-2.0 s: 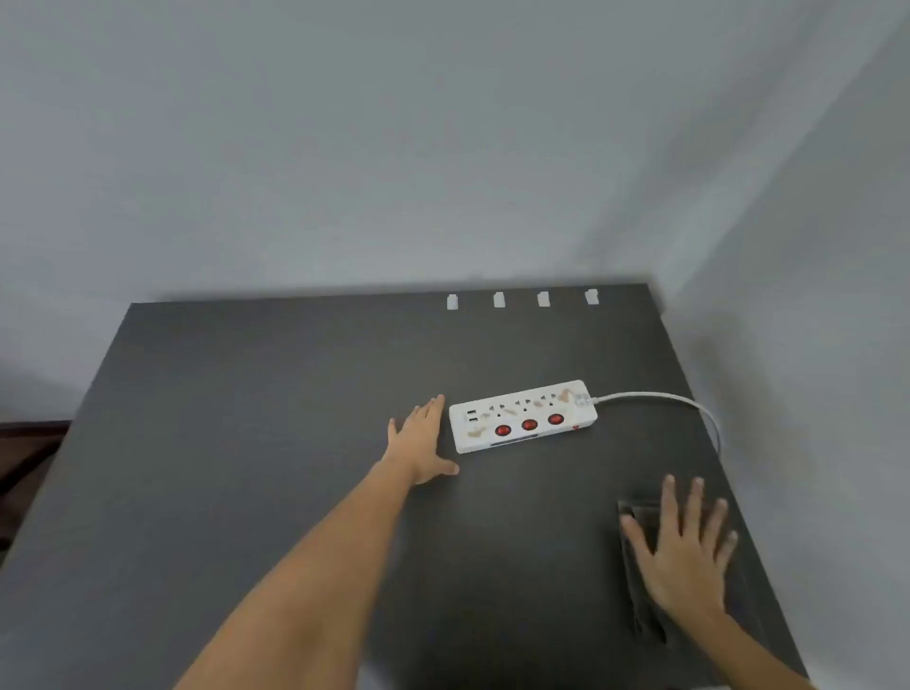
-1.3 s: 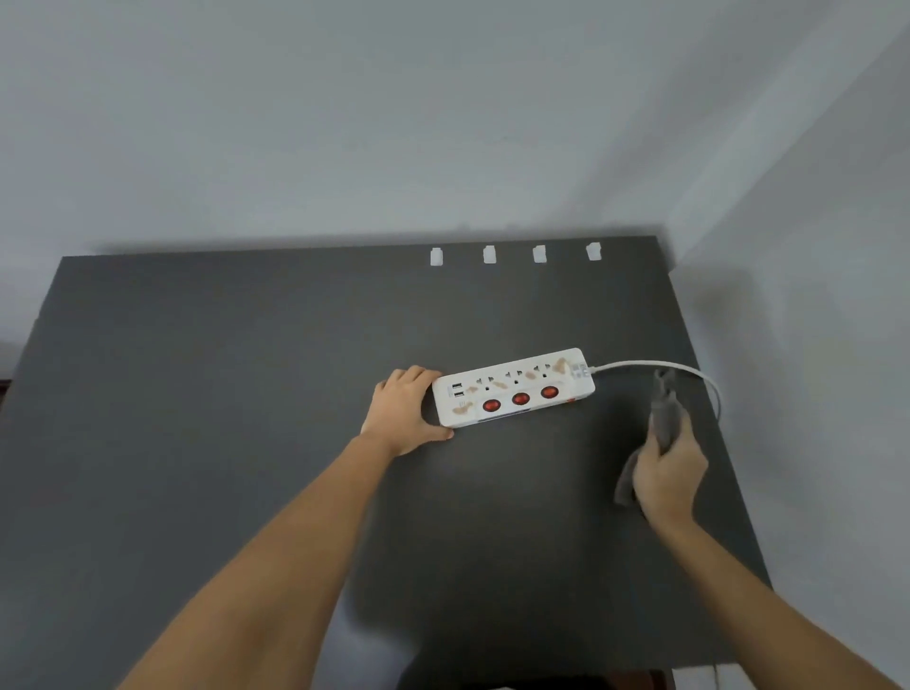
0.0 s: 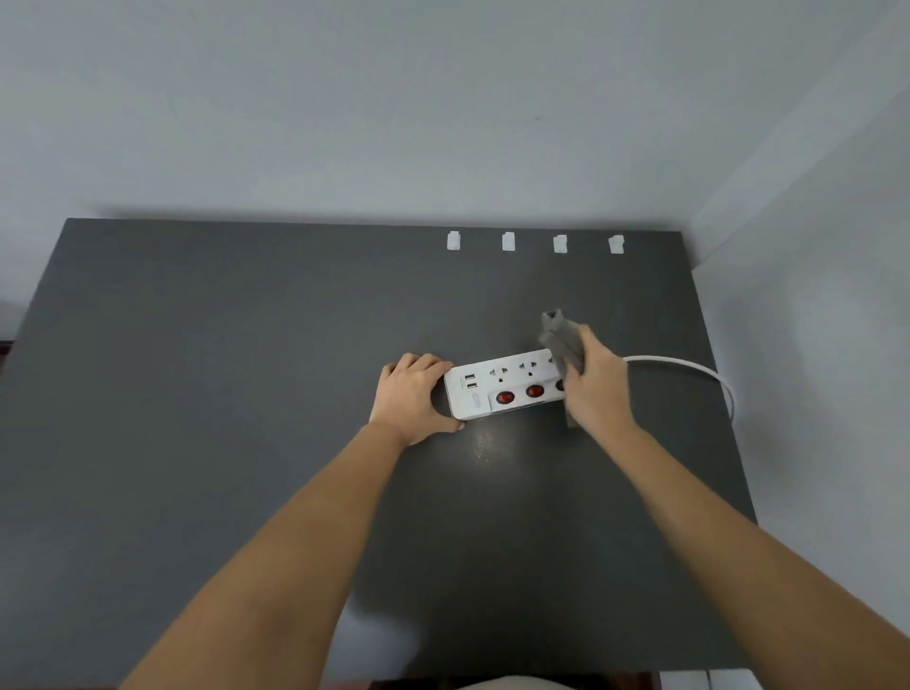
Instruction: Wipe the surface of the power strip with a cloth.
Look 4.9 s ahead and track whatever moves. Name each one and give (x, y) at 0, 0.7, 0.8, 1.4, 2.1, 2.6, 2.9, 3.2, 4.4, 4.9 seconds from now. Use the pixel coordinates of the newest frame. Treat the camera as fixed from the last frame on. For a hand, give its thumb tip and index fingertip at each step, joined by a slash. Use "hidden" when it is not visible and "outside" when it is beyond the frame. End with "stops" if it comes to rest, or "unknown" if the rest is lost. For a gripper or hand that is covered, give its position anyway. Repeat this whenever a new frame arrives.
white power strip with red switches: (518, 383) (530, 368) (522, 364) (532, 362) (529, 373) (530, 376) (531, 376) (512, 380) (547, 370) (607, 376)
gray cloth: (562, 349) (522, 406) (559, 395) (536, 403) (581, 409) (560, 391) (500, 421) (548, 371) (598, 362) (684, 327)
left hand: (465, 425)/(455, 369) (466, 422)/(454, 368) (468, 423)/(456, 368) (465, 423)/(456, 367) (469, 420)/(457, 364) (469, 421)/(459, 365) (470, 423)/(458, 367) (467, 422)/(455, 366) (496, 362)/(484, 367) (555, 368)/(526, 370)
right hand: (575, 364)/(566, 327) (518, 446)/(484, 401) (558, 431)/(531, 381) (534, 432)/(488, 391) (555, 425)/(544, 382) (586, 405)/(568, 387) (506, 436)/(490, 406) (554, 406)/(540, 356) (568, 392)/(588, 338) (654, 297)/(622, 316)

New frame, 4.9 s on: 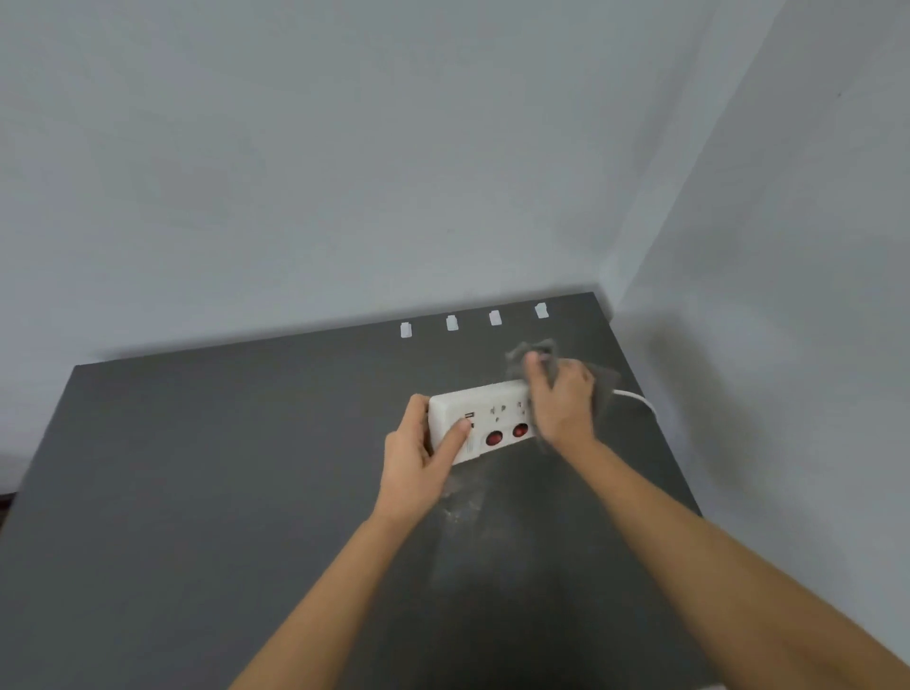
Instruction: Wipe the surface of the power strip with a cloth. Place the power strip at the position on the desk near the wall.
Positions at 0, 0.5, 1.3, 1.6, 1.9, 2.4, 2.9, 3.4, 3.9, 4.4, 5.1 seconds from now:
white power strip with red switches: (503, 417) (460, 412) (487, 394) (474, 391) (431, 394) (410, 385) stops
gray cloth: (557, 370) (526, 369) (552, 352) (596, 377) (642, 377) (624, 379) (623, 357) (572, 374) (573, 412) (584, 402) (457, 505)
white power cable: (634, 396) (634, 396) (634, 396) (666, 436) (589, 375) (555, 366) (562, 366) (579, 357) stops
left hand: (468, 418)/(449, 424) (439, 395)/(444, 409) (424, 396)/(430, 402) (382, 385)/(396, 390) (349, 387)/(368, 392) (352, 374)/(350, 381) (354, 374)/(341, 381) (527, 353)/(543, 352) (587, 370)/(571, 379) (557, 396)/(566, 387) (417, 560)/(416, 554)
right hand: (536, 351)/(526, 370) (487, 404)/(477, 361) (553, 326)/(551, 343) (572, 336)/(597, 378) (626, 341)/(643, 380) (598, 352)/(604, 357) (604, 322)/(608, 332) (589, 336)/(575, 328) (606, 377)/(584, 332) (620, 417)/(611, 401) (489, 548)/(478, 529)

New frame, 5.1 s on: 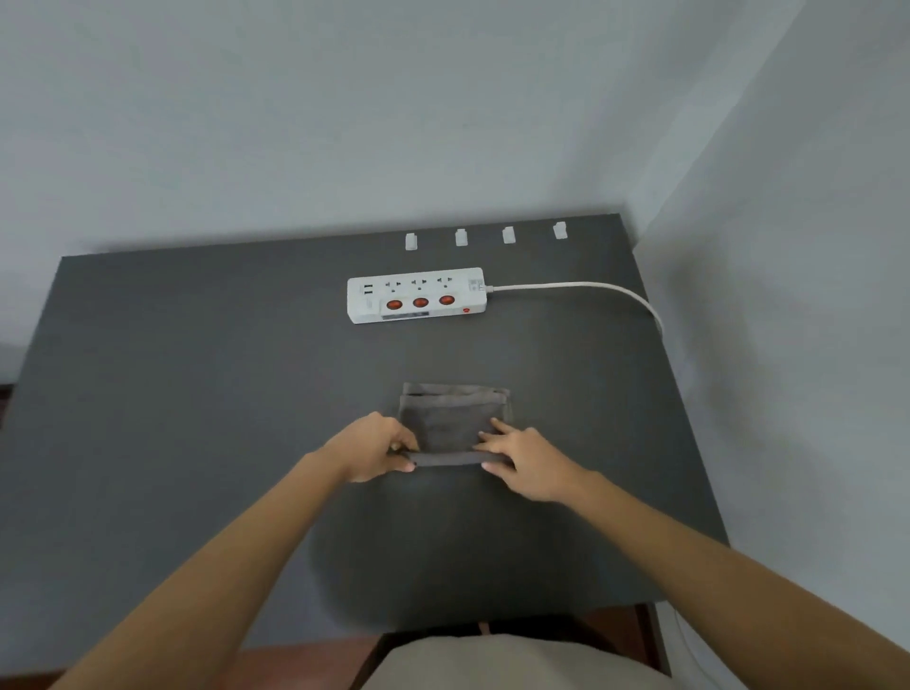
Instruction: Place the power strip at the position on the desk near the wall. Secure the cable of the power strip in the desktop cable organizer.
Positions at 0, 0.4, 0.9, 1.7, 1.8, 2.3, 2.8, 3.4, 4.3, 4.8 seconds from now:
white power strip with red switches: (417, 294) (417, 294) (417, 294) (421, 297) (417, 297) (301, 274) (255, 261) stops
gray cloth: (454, 423) (457, 469) (479, 503) stops
white power cable: (590, 283) (590, 283) (590, 283) (582, 291) (572, 298) (492, 275) (446, 264) (410, 259) (471, 252) (456, 242)
left hand: (410, 469)/(410, 464) (436, 525)/(434, 442) (460, 549)/(460, 468) (502, 303)/(506, 274) (496, 302)/(498, 281) (400, 276)/(392, 268) (392, 256)/(388, 257) (391, 246)/(383, 251) (438, 240)/(439, 235) (447, 231)/(445, 231)
right hand: (482, 463)/(473, 445) (476, 509)/(479, 438) (501, 537)/(505, 470) (628, 312)/(630, 298) (624, 302)/(620, 304) (506, 268)/(501, 271) (453, 257)/(449, 258) (406, 234)/(417, 245) (469, 236)/(469, 237) (457, 227)/(464, 234)

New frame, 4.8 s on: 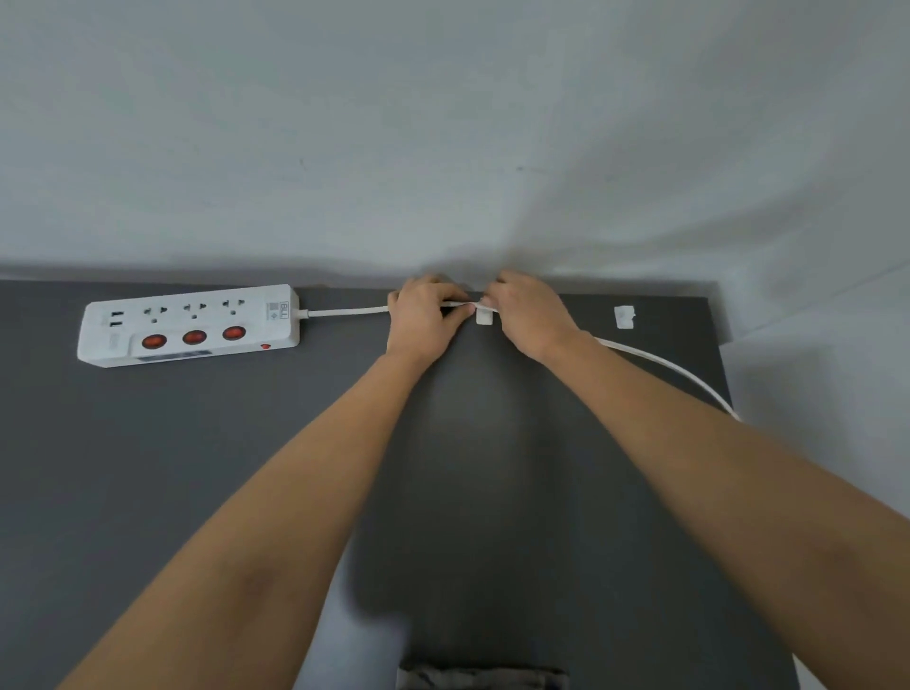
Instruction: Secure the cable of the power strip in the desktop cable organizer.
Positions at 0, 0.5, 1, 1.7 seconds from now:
white power cable: (481, 306) (549, 326) (590, 321) (589, 314)
left hand: (472, 304)/(470, 301) (530, 319)/(527, 317) (560, 324)/(565, 300) (576, 319)/(562, 283)
right hand: (489, 300)/(496, 308) (553, 309)/(553, 315) (604, 300)/(606, 295) (619, 324)/(616, 307)

